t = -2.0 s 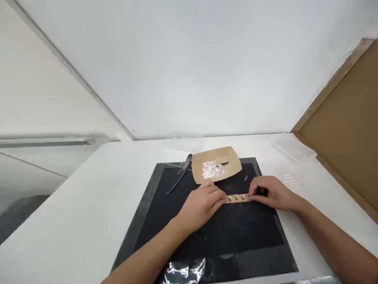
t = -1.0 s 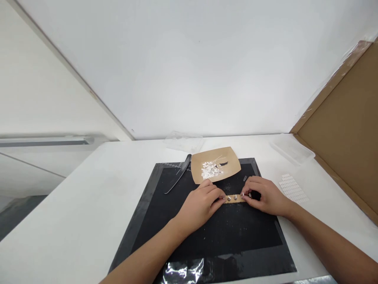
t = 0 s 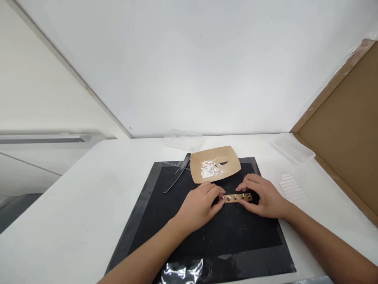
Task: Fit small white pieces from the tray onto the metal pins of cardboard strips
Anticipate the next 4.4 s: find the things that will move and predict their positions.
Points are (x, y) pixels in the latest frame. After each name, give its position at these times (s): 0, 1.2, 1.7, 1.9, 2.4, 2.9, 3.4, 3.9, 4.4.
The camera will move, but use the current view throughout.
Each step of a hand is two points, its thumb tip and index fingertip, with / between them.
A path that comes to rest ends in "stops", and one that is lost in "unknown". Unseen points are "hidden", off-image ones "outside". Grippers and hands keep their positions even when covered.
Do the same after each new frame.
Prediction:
small dark artificial nail tip: (245, 178) (245, 178) (245, 178) (244, 178) (246, 179) (241, 184) (241, 186) stops
left hand: (223, 199)/(223, 196) (224, 199)/(222, 198) (225, 198)/(222, 197) (224, 198)/(223, 198) (224, 198)/(223, 197) (223, 198)/(223, 196) (225, 197)/(226, 197) (222, 193)/(226, 192) (225, 193)/(227, 190)
right hand: (242, 201)/(238, 192) (230, 200)/(230, 191) (247, 179)/(243, 175) (246, 178)/(246, 177) (248, 178)/(246, 176) (243, 186)/(241, 182) (241, 188)/(241, 184) (242, 190)/(241, 184) (246, 190)/(243, 185)

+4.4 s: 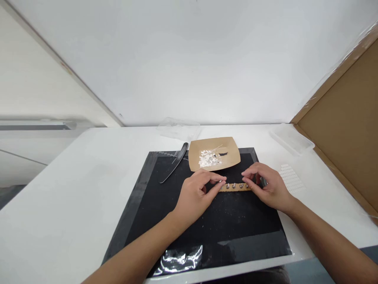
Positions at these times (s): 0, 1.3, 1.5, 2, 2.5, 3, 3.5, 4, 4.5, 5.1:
small metal pin stand: (223, 182) (233, 192) (233, 193) (239, 207) (240, 206) (238, 202) (241, 201) (241, 201) (239, 203) (243, 201)
left hand: (224, 183)/(226, 180) (232, 195)/(233, 198) (232, 195)/(230, 200) (237, 214)/(233, 216) (236, 208)/(239, 209) (234, 205)/(234, 207) (234, 199)/(234, 200) (233, 201)/(234, 205) (240, 209)/(236, 205) (229, 193)/(233, 192)
right hand: (246, 180)/(242, 175) (236, 197)/(232, 195) (236, 196)/(232, 193) (240, 206)/(239, 206) (245, 200)/(242, 204) (246, 198)/(242, 202) (245, 197)/(244, 199) (243, 200)/(242, 201) (242, 200)/(242, 202) (247, 196)/(245, 199)

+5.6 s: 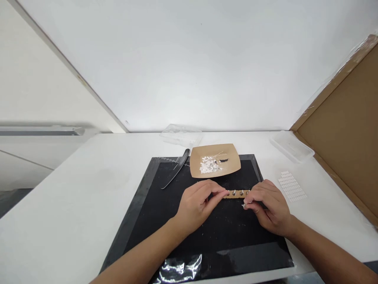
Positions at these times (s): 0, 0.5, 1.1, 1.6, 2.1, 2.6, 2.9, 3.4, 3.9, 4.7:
small metal pin stand: (244, 206) (244, 205) (243, 205) (241, 204) (234, 207) (234, 203) (224, 187) (222, 193) stops
left hand: (225, 192)/(225, 193) (206, 172)/(204, 172) (199, 164)/(195, 166) (193, 160)/(195, 156) (236, 218)/(234, 203) (232, 205)/(236, 204) (218, 191)/(226, 190) (219, 195)/(223, 197) stops
right hand: (247, 201)/(246, 204) (247, 200)/(246, 203) (246, 201)/(244, 203) (244, 201)/(242, 202) (238, 206)/(239, 207) (238, 206)/(236, 202) (241, 200)/(245, 197) (241, 202)/(243, 201) (242, 200)/(242, 198) (243, 196)/(243, 196)

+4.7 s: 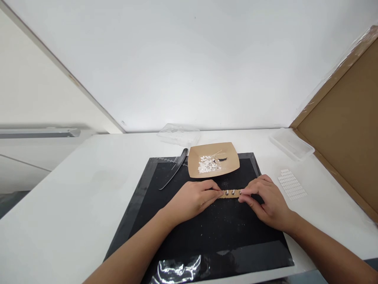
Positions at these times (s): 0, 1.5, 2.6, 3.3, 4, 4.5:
left hand: (218, 196)/(222, 195) (231, 214)/(233, 215) (217, 188)/(224, 179) (213, 183)/(217, 177) (222, 190)/(223, 193) (223, 191)/(225, 186)
right hand: (242, 196)/(243, 195) (235, 215)/(239, 213) (236, 193)/(234, 190) (237, 193)/(235, 194) (239, 193)/(239, 196) (238, 194)/(237, 196)

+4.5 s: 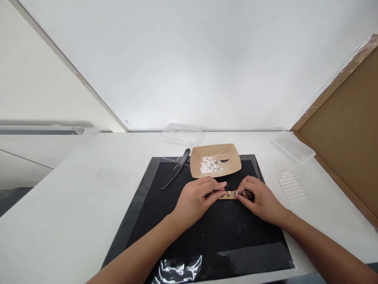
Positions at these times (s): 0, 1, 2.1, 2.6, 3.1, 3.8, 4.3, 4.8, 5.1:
left hand: (225, 192)/(226, 186) (226, 198)/(227, 191) (226, 197)/(226, 197) (225, 198)/(223, 197) (220, 190)/(223, 182) (209, 179)/(212, 175) stops
right hand: (239, 195)/(238, 197) (239, 195)/(238, 197) (239, 194)/(239, 197) (239, 195)/(238, 196) (261, 178)/(261, 170) (293, 162)/(291, 162) (288, 172)/(288, 169) (284, 175)/(288, 177) (280, 173)/(287, 177)

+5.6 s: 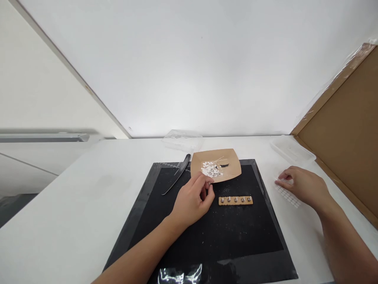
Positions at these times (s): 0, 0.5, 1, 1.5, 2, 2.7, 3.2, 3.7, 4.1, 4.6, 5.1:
clear sheet of white adhesive tabs: (289, 193) (286, 190) (284, 186) (283, 185) (282, 184) (280, 183) (275, 184) (270, 183) (260, 183) (255, 182) (265, 183)
right hand: (277, 180)/(282, 182) (278, 179)/(279, 183) (275, 179)/(278, 182) (275, 177)/(275, 180) (275, 176)/(273, 175) (274, 178)/(273, 180) (271, 178)/(264, 176) (275, 178)/(263, 174) (264, 182)/(254, 179) (256, 190)/(243, 184) (262, 184)/(254, 176)

